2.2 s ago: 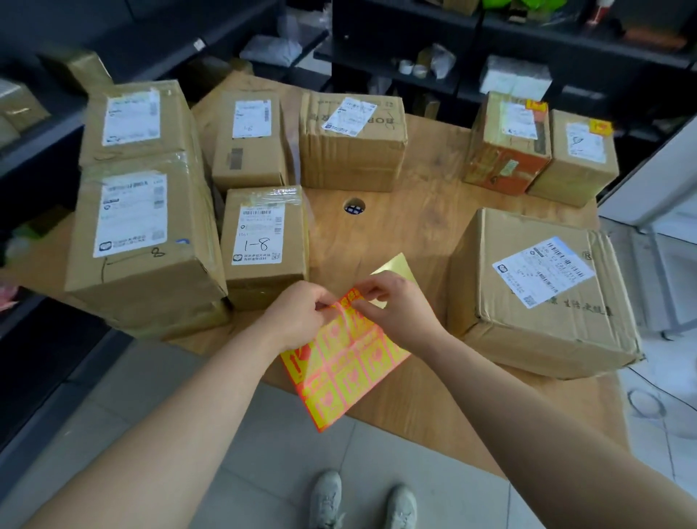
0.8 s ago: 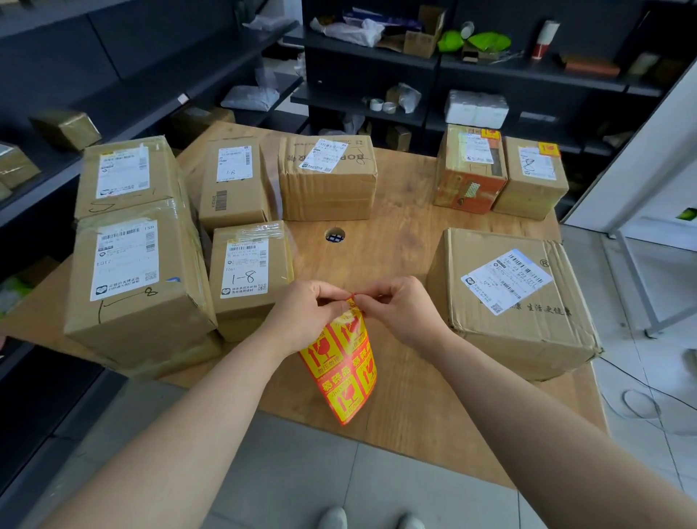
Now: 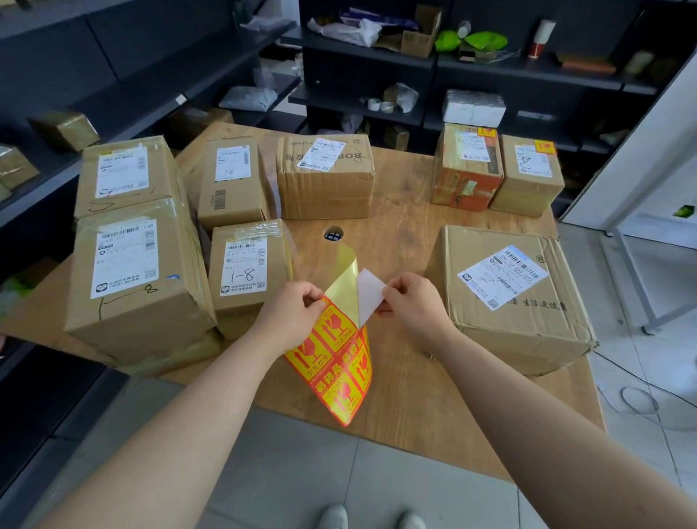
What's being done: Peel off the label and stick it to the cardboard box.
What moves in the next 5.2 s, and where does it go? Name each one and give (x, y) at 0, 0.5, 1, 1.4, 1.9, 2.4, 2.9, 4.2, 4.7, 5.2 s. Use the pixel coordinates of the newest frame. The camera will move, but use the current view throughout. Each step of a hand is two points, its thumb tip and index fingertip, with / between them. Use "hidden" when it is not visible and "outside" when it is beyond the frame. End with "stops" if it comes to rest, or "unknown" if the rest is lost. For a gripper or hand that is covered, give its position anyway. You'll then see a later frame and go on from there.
sheet of red and yellow fragile stickers: (337, 344) (332, 350) (334, 351) (357, 383) stops
red and yellow fragile sticker: (369, 294) (393, 294) (397, 295) (392, 284) (444, 255) (544, 225) (557, 225) (548, 254) (551, 255) (553, 254)
red and yellow fragile sticker: (334, 325) (309, 339) hidden hidden hidden hidden hidden hidden hidden hidden
left hand: (324, 296)/(328, 300) (298, 313)/(304, 314) (290, 323)/(296, 323) (399, 304)/(385, 299) (427, 255)/(424, 265) (523, 225)/(523, 233) (537, 228)/(539, 228) (534, 246)/(519, 252) (536, 240)/(519, 252) (539, 232)/(519, 244)
right hand: (389, 293)/(386, 300) (413, 289)/(407, 294) (413, 290)/(409, 296) (407, 284)/(403, 291) (467, 262)/(469, 267) (562, 223)/(548, 241) (566, 235)/(558, 236) (564, 251)/(563, 270) (563, 249)/(563, 262) (564, 251)/(568, 260)

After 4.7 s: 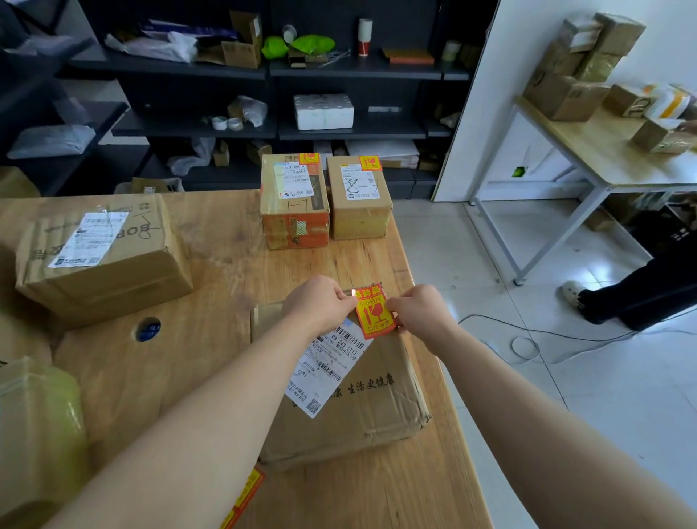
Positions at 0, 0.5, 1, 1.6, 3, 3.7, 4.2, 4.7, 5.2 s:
red and yellow fragile sticker: (375, 311) (376, 309) (374, 298) (374, 309) (376, 311) (376, 311) (407, 277) (406, 219) (400, 215)
large cardboard box with diagonal shipping label: (341, 382) (341, 382) (341, 382) (341, 382) (341, 382) (342, 372) (358, 324) (370, 265) (367, 263)
left hand: (358, 296)/(345, 313) (358, 287)/(343, 304) (356, 280)/(351, 296) (355, 289)/(346, 303) (372, 322)/(358, 284) (322, 349)/(289, 311) (322, 341)/(289, 337) (348, 261)/(324, 260) (328, 242)/(303, 243)
right hand: (386, 298)/(390, 311) (387, 300)/(393, 310) (388, 291)/(390, 301) (388, 298)/(392, 314) (393, 320)/(386, 295) (397, 339)/(397, 317) (423, 331)/(438, 349) (424, 249)/(434, 264) (398, 232)/(395, 227)

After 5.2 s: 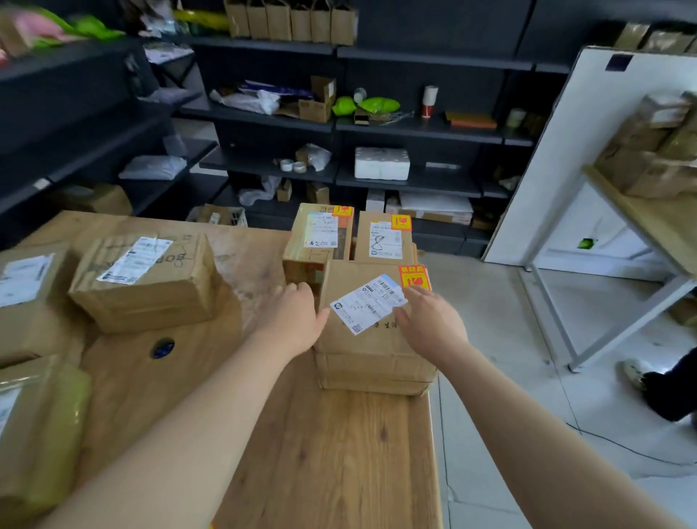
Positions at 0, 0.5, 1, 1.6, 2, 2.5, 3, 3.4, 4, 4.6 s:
sheet of red and yellow fragile stickers: (188, 502) (188, 502) (188, 502) (188, 502) (188, 502) (188, 502) (188, 502) outside outside (126, 527)
creased cardboard box printed BOPP: (146, 280) (146, 280) (142, 274) (148, 299) (178, 451) outside (291, 528) stops
left hand: (327, 300)/(305, 297) (114, 303)/(89, 289) (111, 300)/(90, 276) (105, 328)/(77, 291) (119, 496)/(88, 436) outside/(190, 522) outside outside outside outside
right hand: (401, 301)/(402, 294) (211, 274)/(219, 276) (162, 283)/(188, 252) (165, 321)/(199, 275) (197, 502)/(248, 419) outside/(356, 521) outside/(197, 501) outside/(117, 487) outside outside

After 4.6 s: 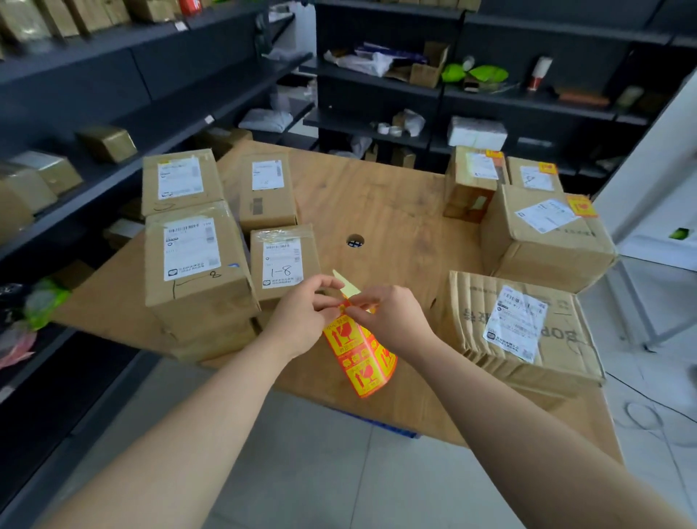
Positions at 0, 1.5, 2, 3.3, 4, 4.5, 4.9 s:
sheet of red and yellow fragile stickers: (357, 347) (394, 365) (392, 363) (388, 334) (368, 334) (367, 340) (367, 340)
red and yellow fragile sticker: (344, 333) (395, 344) (394, 340) (414, 305) (432, 303) (430, 298) (489, 287)
left hand: (337, 311)/(344, 290) (385, 314)/(376, 303) (386, 312)/(386, 302) (346, 299)/(358, 299) (359, 341)/(343, 321) (413, 300)/(408, 309) (461, 287)/(461, 302)
right hand: (348, 306)/(345, 302) (395, 311)/(394, 315) (398, 308)/(397, 314) (434, 306)/(427, 313) (443, 305)/(440, 315) (436, 289)/(437, 303) (505, 295)/(494, 311)

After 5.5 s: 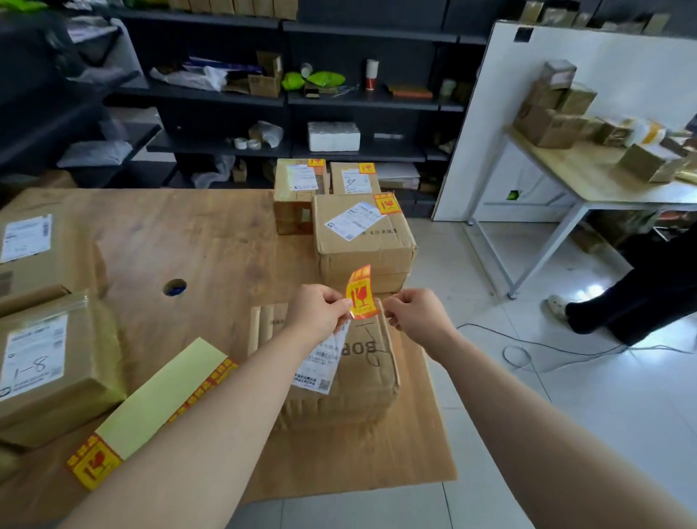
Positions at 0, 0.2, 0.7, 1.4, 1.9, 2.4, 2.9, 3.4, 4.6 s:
red and yellow fragile sticker: (362, 293) (373, 297) (363, 308) (365, 316) (366, 319) (366, 320) (367, 320) (365, 319) (244, 158)
creased cardboard box printed BOPP: (325, 363) (325, 363) (325, 363) (325, 363) (325, 363) (325, 363) (325, 363) (323, 360) (215, 183)
left hand: (348, 302)/(349, 313) (362, 301)/(361, 311) (359, 304)/(348, 319) (358, 304)/(345, 322) (361, 305)/(344, 321) (357, 312)/(358, 291) (356, 328)/(349, 293) (286, 347)/(246, 333) (189, 179)/(171, 179)
right hand: (388, 301)/(388, 319) (380, 296)/(383, 313) (374, 310)/(377, 320) (378, 314)/(382, 328) (375, 315)/(384, 328) (370, 313)/(371, 291) (378, 333)/(373, 306) (372, 344)/(380, 347) (245, 173)/(254, 176)

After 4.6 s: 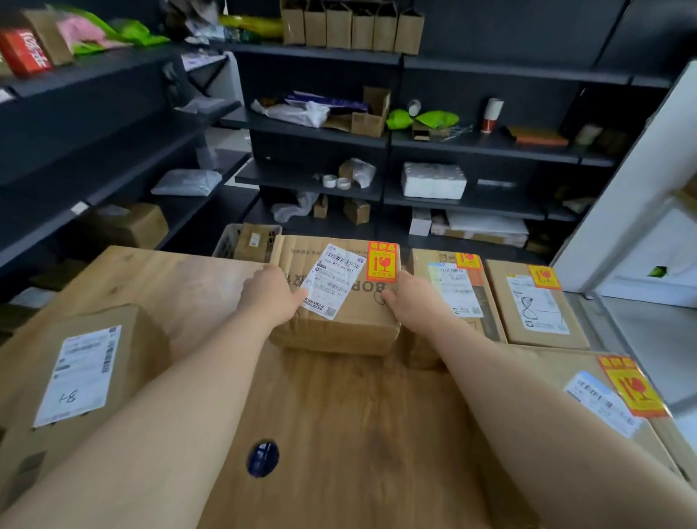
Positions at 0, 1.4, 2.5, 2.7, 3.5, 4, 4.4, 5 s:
left hand: (303, 287)/(277, 281) outside outside outside outside outside outside outside
right hand: (383, 287)/(390, 287) outside outside outside outside outside outside outside

